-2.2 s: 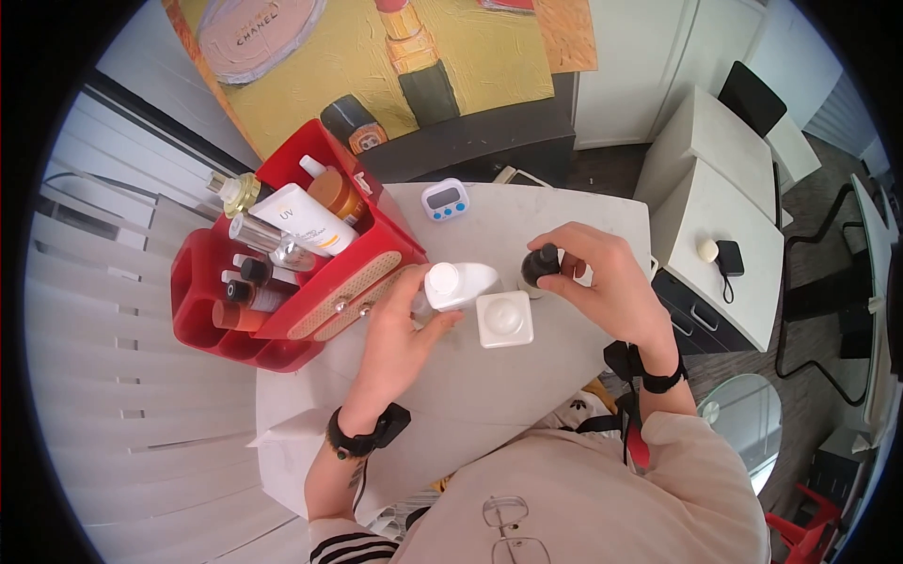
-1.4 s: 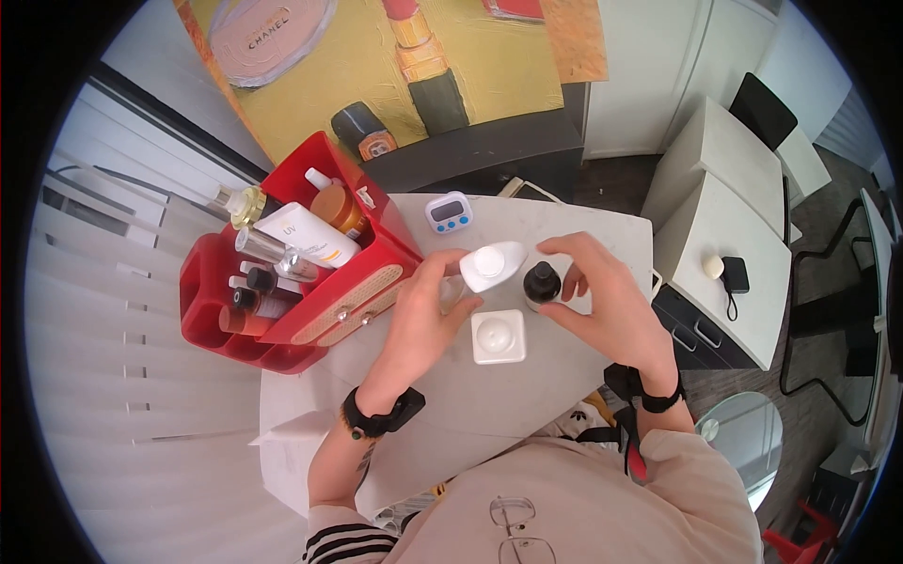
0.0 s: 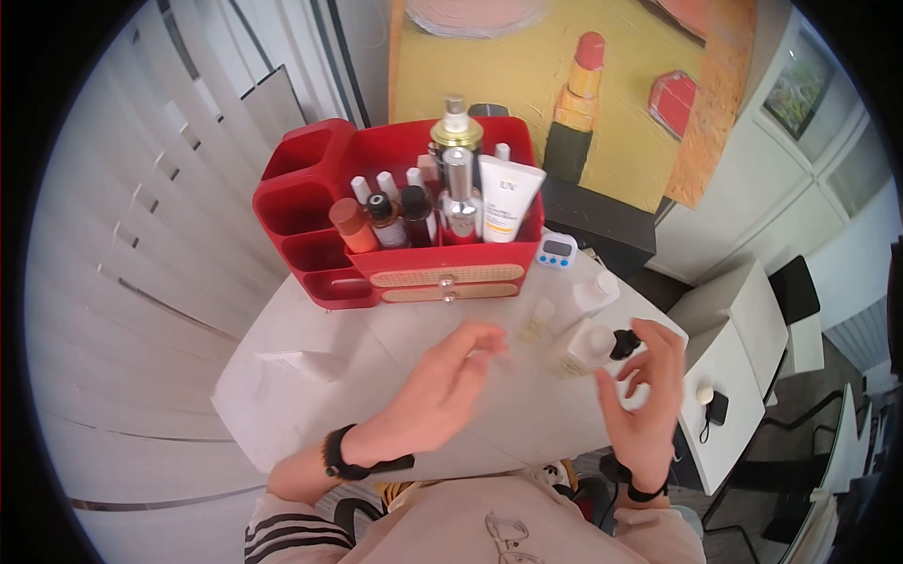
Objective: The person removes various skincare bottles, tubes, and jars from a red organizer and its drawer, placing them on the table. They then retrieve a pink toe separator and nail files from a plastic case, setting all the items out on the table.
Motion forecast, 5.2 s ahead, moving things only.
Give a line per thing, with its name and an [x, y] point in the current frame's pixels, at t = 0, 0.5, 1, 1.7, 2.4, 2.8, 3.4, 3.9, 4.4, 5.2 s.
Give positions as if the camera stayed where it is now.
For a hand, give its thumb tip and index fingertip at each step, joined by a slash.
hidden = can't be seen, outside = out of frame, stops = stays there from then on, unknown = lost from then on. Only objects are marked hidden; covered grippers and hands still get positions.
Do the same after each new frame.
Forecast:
dark pump bottle with gold collar: [456, 138] [456, 138] [445, 166] [410, 381] [259, 400] [260, 378] stops
white tube with black text: [308, 365] [308, 365] [308, 365] [308, 365] [308, 365] [301, 358] [291, 351] stops
left hand: [489, 373]/[491, 328] [420, 371]/[396, 380] [413, 368]/[403, 372] [398, 374]/[430, 376] [279, 396]/[270, 380] [282, 378]/[265, 357] [234, 441]/[247, 427] [439, 444]/[410, 463] [471, 408]/[455, 418] [459, 382]/[434, 397]
right hand: [610, 372]/[632, 324] [527, 111]/[550, 112] [435, 156]/[458, 127] [466, 400]/[420, 284] [361, 427]/[345, 402] [327, 387]/[321, 346] [325, 382]/[313, 371] [477, 482]/[445, 473] [433, 446]/[463, 413] [410, 344]/[499, 409]

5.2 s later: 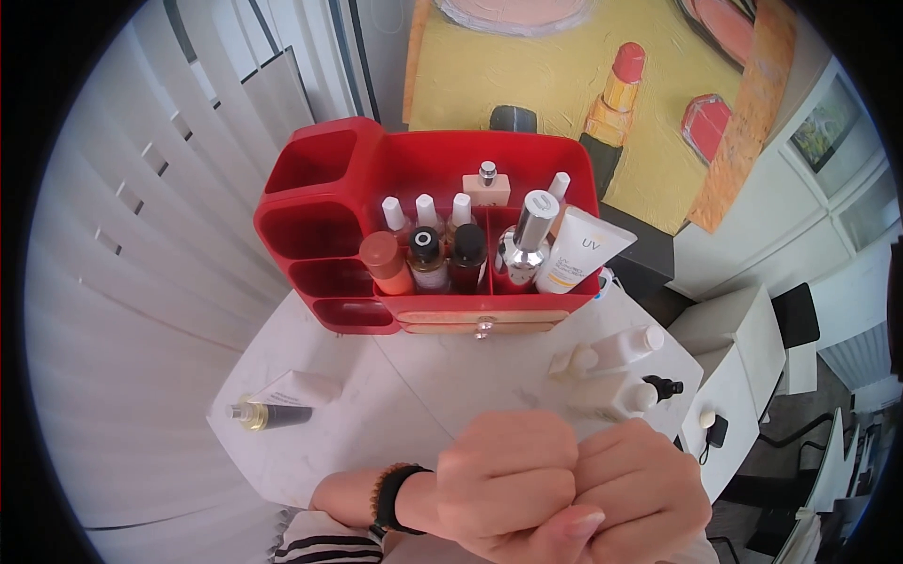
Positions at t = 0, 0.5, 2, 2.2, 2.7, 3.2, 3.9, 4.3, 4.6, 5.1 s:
left hand: [574, 514]/[519, 502] [580, 546]/[543, 506] [578, 500]/[559, 460] [580, 504]/[560, 458] [598, 454]/[583, 446] [577, 427]/[584, 399] [611, 442]/[596, 408] [611, 439]/[587, 412] [612, 426]/[582, 409] [615, 427]/[587, 407]
right hand: [554, 515]/[600, 524] [570, 530]/[645, 518] [570, 469]/[676, 445] [570, 472]/[678, 445] [642, 431]/[712, 422] [634, 430]/[715, 398] [629, 441]/[701, 377] [631, 436]/[691, 371] [630, 438]/[704, 382] [622, 448]/[711, 402]

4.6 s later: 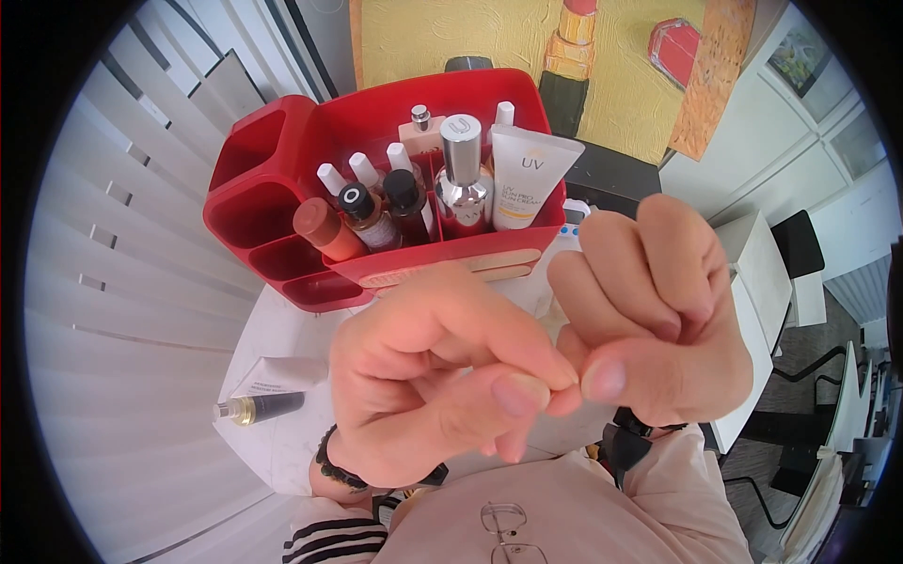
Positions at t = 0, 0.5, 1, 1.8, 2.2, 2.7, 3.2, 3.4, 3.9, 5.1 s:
white UV sunscreen tube: [528, 176] [528, 176] [528, 176] [528, 176] [528, 176] [528, 176] [528, 176] [590, 192] [660, 193] [241, 436]
left hand: [529, 382]/[508, 359] [531, 383]/[516, 356] [528, 362]/[525, 351] [519, 360]/[520, 350] [516, 354]/[520, 350] [495, 310]/[511, 299] [518, 172]/[561, 122] [520, 159]/[540, 133] [462, 126]/[480, 90] [222, 439]/[220, 441]
right hand: [593, 391]/[688, 311] [586, 404]/[700, 339] [569, 397]/[701, 354] [570, 396]/[706, 363] [572, 397]/[704, 344] [684, 395]/[783, 368] [865, 362]/[848, 373] [810, 372]/[826, 414] [699, 547]/outside [534, 443]/[482, 426]

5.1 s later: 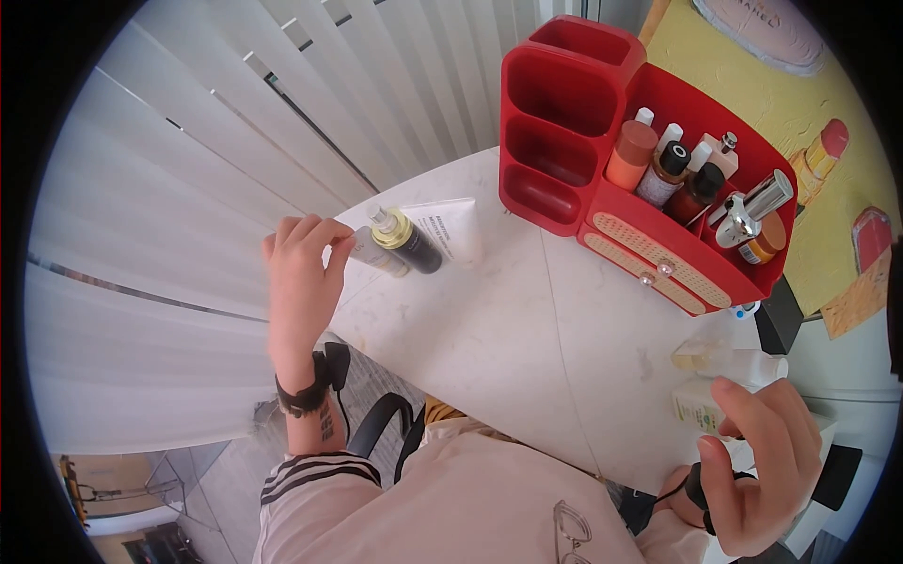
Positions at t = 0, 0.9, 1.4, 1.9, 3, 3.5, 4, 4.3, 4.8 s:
white UV sunscreen tube: [372, 251] hidden hidden hidden hidden hidden hidden hidden [419, 229]
shiny silver bottle: [746, 213] [746, 213] [753, 213] [799, 227] [458, 275] [452, 272] [448, 270] [448, 274] [482, 265]
left hand: [348, 239]/[344, 239] [746, 324]/[756, 305] [785, 216]/[787, 179] [837, 189]/[830, 142] [446, 273]/[440, 247] [437, 266]/[434, 243] [432, 267]/[432, 242] [428, 268]/[431, 241] [500, 291]/[535, 259]
right hand: [721, 426]/[722, 383] outside/[812, 553] unknown

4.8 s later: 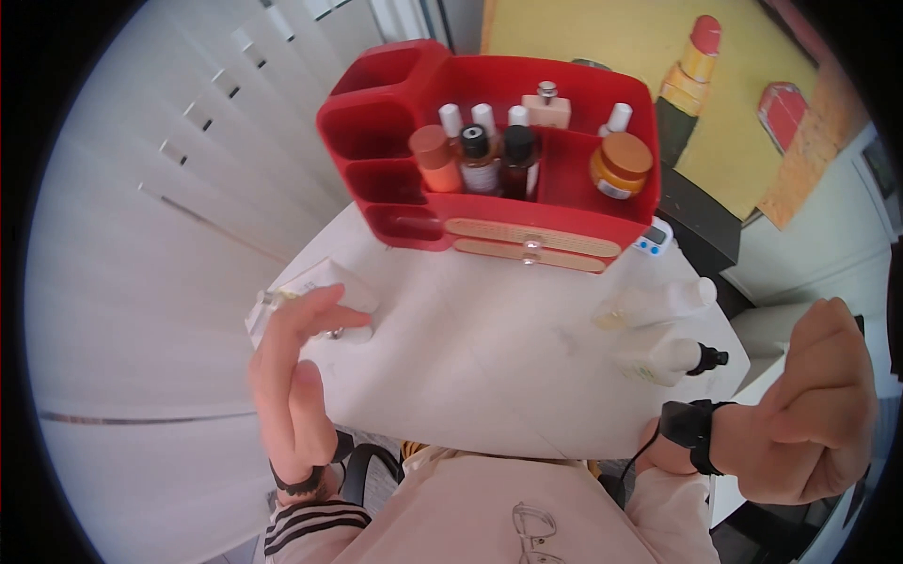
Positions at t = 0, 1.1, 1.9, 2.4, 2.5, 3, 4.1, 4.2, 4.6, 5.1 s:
amber jar with orange lid: [621, 165] [623, 165] [625, 166] [626, 166] [626, 166] [628, 163] [585, 348] [586, 346] stops
left hand: [309, 342]/[342, 303] [631, 192]/[621, 126] [632, 199]/[608, 131] [630, 197]/[606, 132] [629, 196]/[606, 132] [637, 194]/[613, 129] [585, 368]/[593, 316] [586, 367]/[593, 316] [592, 367]/[593, 315] [580, 343]/[577, 309]
right hand: [778, 404]/[774, 427] [839, 377]/[823, 420] [782, 355]/[808, 383] [824, 342]/[809, 390] [823, 342]/[809, 390] [793, 368]/[820, 394] [834, 427]/[837, 413] [832, 435]/[837, 415] [811, 407]/[837, 405] [816, 412]/[835, 400]

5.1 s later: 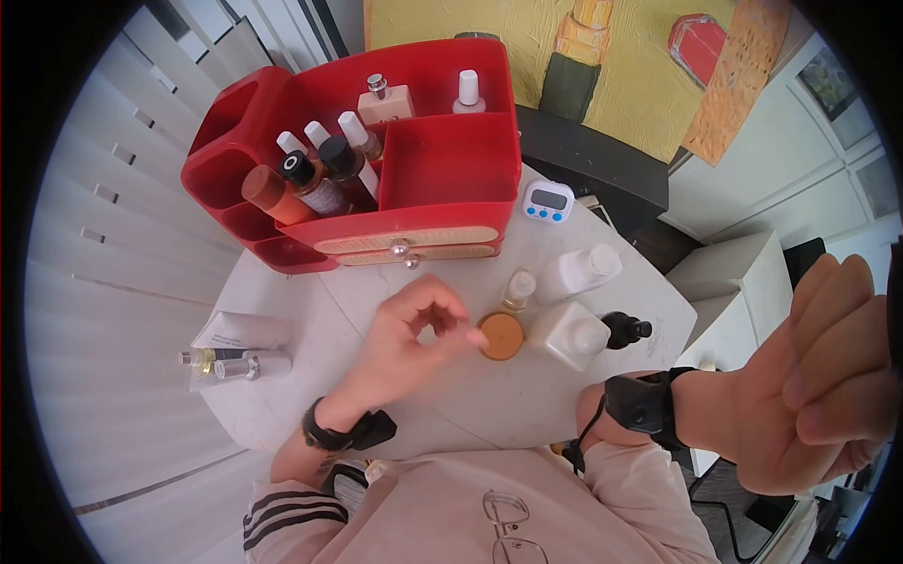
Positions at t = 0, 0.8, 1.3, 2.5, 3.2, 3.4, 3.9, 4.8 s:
white nail polish bottle: [468, 94] [468, 94] [468, 94] [468, 94] [468, 94] [467, 97] [446, 54] [244, 384]
left hand: [473, 342]/[461, 307] [396, 274]/[381, 335] [417, 287]/[406, 327] [403, 315]/[380, 321] [391, 281]/[399, 305] [395, 282]/[402, 305] [415, 282]/[406, 311] [362, 302]/[368, 323]
right hand: [753, 427]/[786, 403] [722, 305]/[727, 360] [671, 298]/[661, 322] [636, 320]/[612, 329] [470, 88]/[451, 70] [467, 98]/[458, 86] [452, 33]/[442, 25] [242, 399]/[221, 378]

